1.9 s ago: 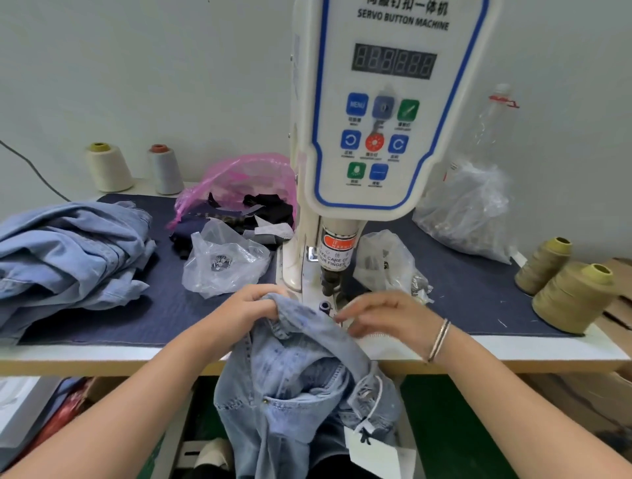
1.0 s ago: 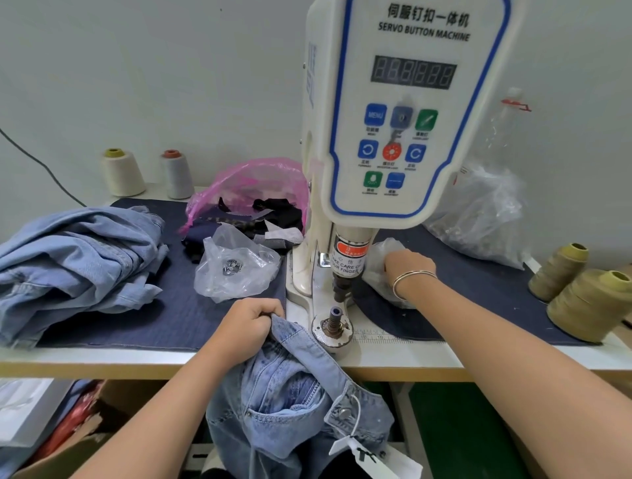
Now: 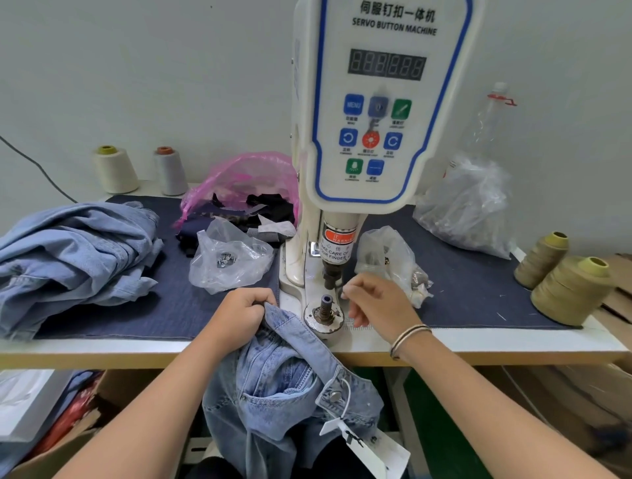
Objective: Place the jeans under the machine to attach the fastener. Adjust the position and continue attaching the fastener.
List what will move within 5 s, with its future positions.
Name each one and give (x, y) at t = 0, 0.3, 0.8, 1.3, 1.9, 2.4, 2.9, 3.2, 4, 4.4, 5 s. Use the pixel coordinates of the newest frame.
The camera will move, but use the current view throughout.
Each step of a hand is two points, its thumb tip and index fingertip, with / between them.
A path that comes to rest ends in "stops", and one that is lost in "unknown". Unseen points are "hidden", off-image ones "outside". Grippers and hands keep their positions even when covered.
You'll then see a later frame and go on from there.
light blue jeans with paper tags: (286, 393) (285, 391) (287, 391) (275, 392) (269, 384) (270, 386) (281, 387) (282, 387) (279, 389) (308, 402) (327, 414)
small brass rivet cap: (344, 290) (331, 290) (327, 290) hidden hidden hidden hidden hidden hidden hidden hidden
small metal rivet tack: hidden hidden hidden hidden hidden (241, 271) (325, 295) stops
left hand: (254, 315)/(268, 321) (253, 315)/(268, 321) (254, 315)/(268, 321) (259, 302)/(271, 301) (256, 309)/(261, 314) (257, 309)/(270, 311) (253, 313)/(269, 319) (253, 313)/(270, 318) (272, 311)/(281, 288) (313, 368)/(300, 363) (322, 381)/(288, 393)
right hand: (346, 288)/(344, 300) (333, 284)/(326, 296) (334, 300)/(322, 294) (237, 266)/(224, 268) (226, 256)/(225, 256) (240, 272)/(238, 276) (329, 298)/(329, 302) (331, 299)/(326, 295) (295, 359)/(302, 362) (326, 330)/(329, 344) (353, 330)/(366, 357)

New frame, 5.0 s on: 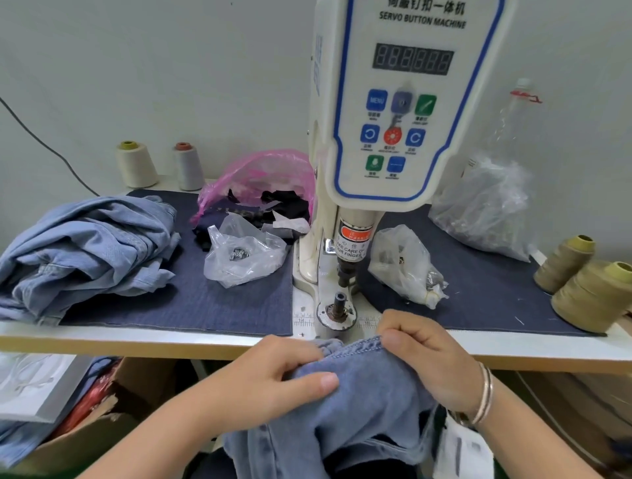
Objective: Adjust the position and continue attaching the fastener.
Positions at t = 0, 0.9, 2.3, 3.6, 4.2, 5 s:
light blue jeans with paper tags: (341, 410) (332, 374) (307, 384) stops
left hand: (336, 377)/(302, 387) (315, 295)/(308, 310) (276, 290)/(278, 307) stops
right hand: (368, 328)/(381, 356) (358, 289)/(366, 312) (399, 265)/(401, 268) (396, 272)/(394, 269) (391, 271)/(390, 272) (367, 268)/(368, 273)

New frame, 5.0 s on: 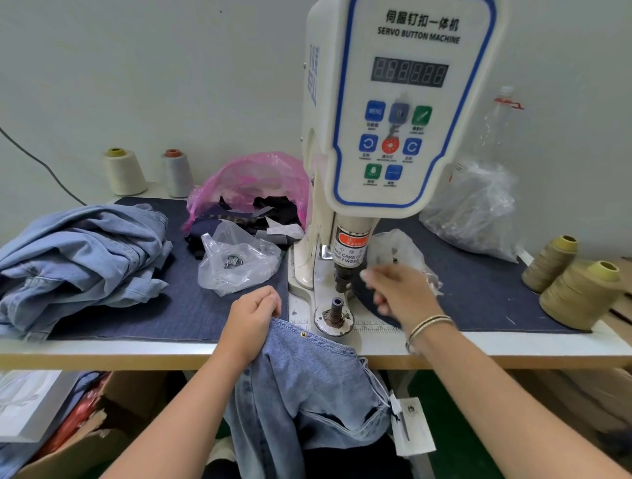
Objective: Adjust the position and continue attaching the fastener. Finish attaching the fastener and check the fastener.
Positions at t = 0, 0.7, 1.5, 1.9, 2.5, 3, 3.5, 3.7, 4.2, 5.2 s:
light blue jeans with paper tags: (304, 393) (304, 394) (295, 388) (288, 386) (290, 394) (290, 395) (289, 393) (290, 393) (290, 394) (297, 401)
small brass rivet cap: (364, 275) (344, 292) hidden hidden hidden hidden hidden hidden hidden hidden
left hand: (272, 300)/(276, 317) (273, 301)/(276, 317) (275, 298)/(278, 315) (275, 300)/(270, 321) (280, 307)/(266, 324) (281, 312)/(262, 327) (281, 311)/(264, 325) (281, 312)/(264, 327) (281, 312)/(264, 326) (280, 312)/(281, 329)
right hand: (363, 273)/(364, 278) (343, 293)/(339, 299) (246, 250)/(240, 257) (241, 258)/(235, 259) (244, 258)/(242, 259) (238, 263)/(234, 265) (235, 260)/(235, 266) (239, 265)/(237, 264) (240, 262)/(235, 263) (280, 322)/(278, 315)

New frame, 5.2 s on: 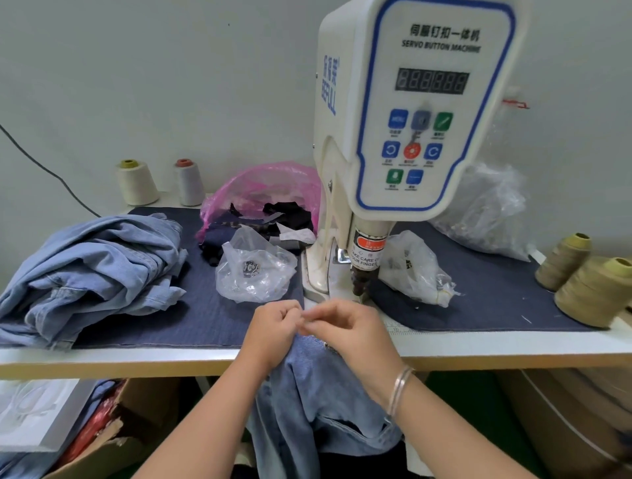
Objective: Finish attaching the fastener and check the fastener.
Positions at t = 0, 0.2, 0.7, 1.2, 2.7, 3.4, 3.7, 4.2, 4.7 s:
light blue jeans with paper tags: (318, 405) (321, 402) (321, 403) (317, 399) (295, 382) (330, 379) (328, 366) stops
small metal rivet tack: (304, 318) (354, 308) (352, 298) (355, 305) hidden hidden hidden hidden hidden
left hand: (298, 317)/(300, 333) (296, 315)/(294, 332) (295, 315)/(294, 331) (294, 297)/(291, 315) (336, 295)/(330, 255) (340, 320)/(325, 322) (327, 286)/(316, 300) (327, 292)/(329, 305) (327, 290)/(315, 311)
right hand: (301, 326)/(299, 319) (355, 313)/(360, 309) (353, 300)/(354, 305) (370, 308)/(360, 298) (356, 323)/(352, 297) (370, 304)/(356, 304) (365, 284)/(358, 290) (362, 293)/(357, 295) (366, 290)/(360, 294)

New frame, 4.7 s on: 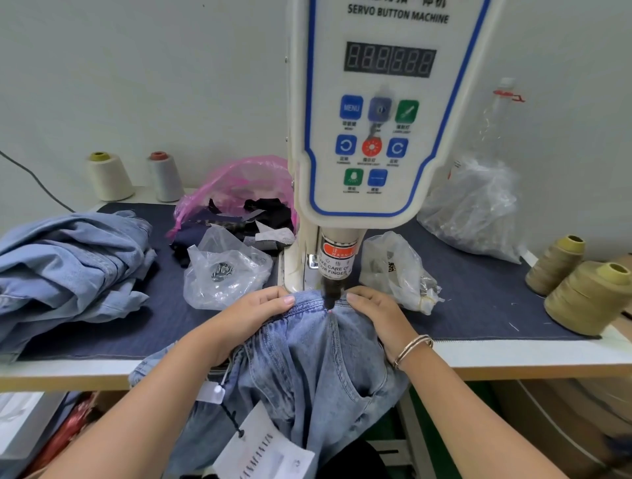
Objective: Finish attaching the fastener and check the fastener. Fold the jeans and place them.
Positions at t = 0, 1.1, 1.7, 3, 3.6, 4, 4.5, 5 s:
light blue jeans with paper tags: (301, 377) (269, 404) (271, 407) stops
small brass rivet cap: hidden hidden hidden (367, 302) (355, 337) (355, 336) (337, 305) (334, 303)
left hand: (298, 297)/(287, 318) (290, 340)/(252, 334) (290, 334)/(251, 331) stops
right hand: (343, 296)/(335, 300) (387, 271)/(393, 264) (387, 276)/(398, 268) (366, 301)/(369, 307) (365, 318)/(357, 316) (353, 332)/(347, 331) (335, 306)/(337, 315) (333, 304)/(328, 312)

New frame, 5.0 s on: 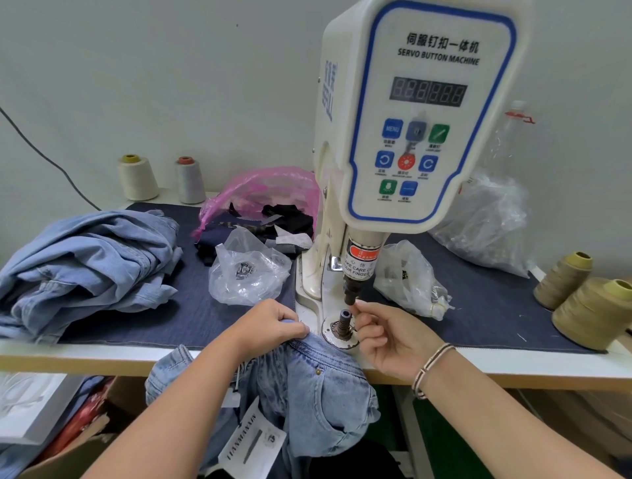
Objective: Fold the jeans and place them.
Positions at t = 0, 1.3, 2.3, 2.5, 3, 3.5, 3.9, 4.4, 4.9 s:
light blue jeans with paper tags: (288, 403) (275, 396) (277, 399) (287, 397) (288, 400) (287, 400) (283, 379) (302, 378) (312, 359)
small brass rivet cap: (318, 370) hidden hidden (317, 371) (318, 372) (317, 370) (319, 333) (318, 323) (320, 274)
small metal rivet tack: hidden hidden (258, 279) (326, 324) (346, 309) (346, 314) (346, 314) hidden hidden
left hand: (307, 333)/(274, 328) (300, 318)/(308, 314) (300, 322)/(315, 321) (304, 333)/(275, 334) (303, 333)/(273, 328) (305, 329)/(274, 328) (304, 274)/(276, 294) (297, 304)/(270, 310) (321, 264)/(319, 262)
right hand: (353, 304)/(349, 311) (255, 269)/(250, 270) (258, 281)/(258, 282) (322, 327)/(326, 325) (343, 312)/(344, 314) (361, 322)/(351, 315) (356, 369)/(338, 344) (366, 314)/(351, 318) (360, 262)/(348, 269)

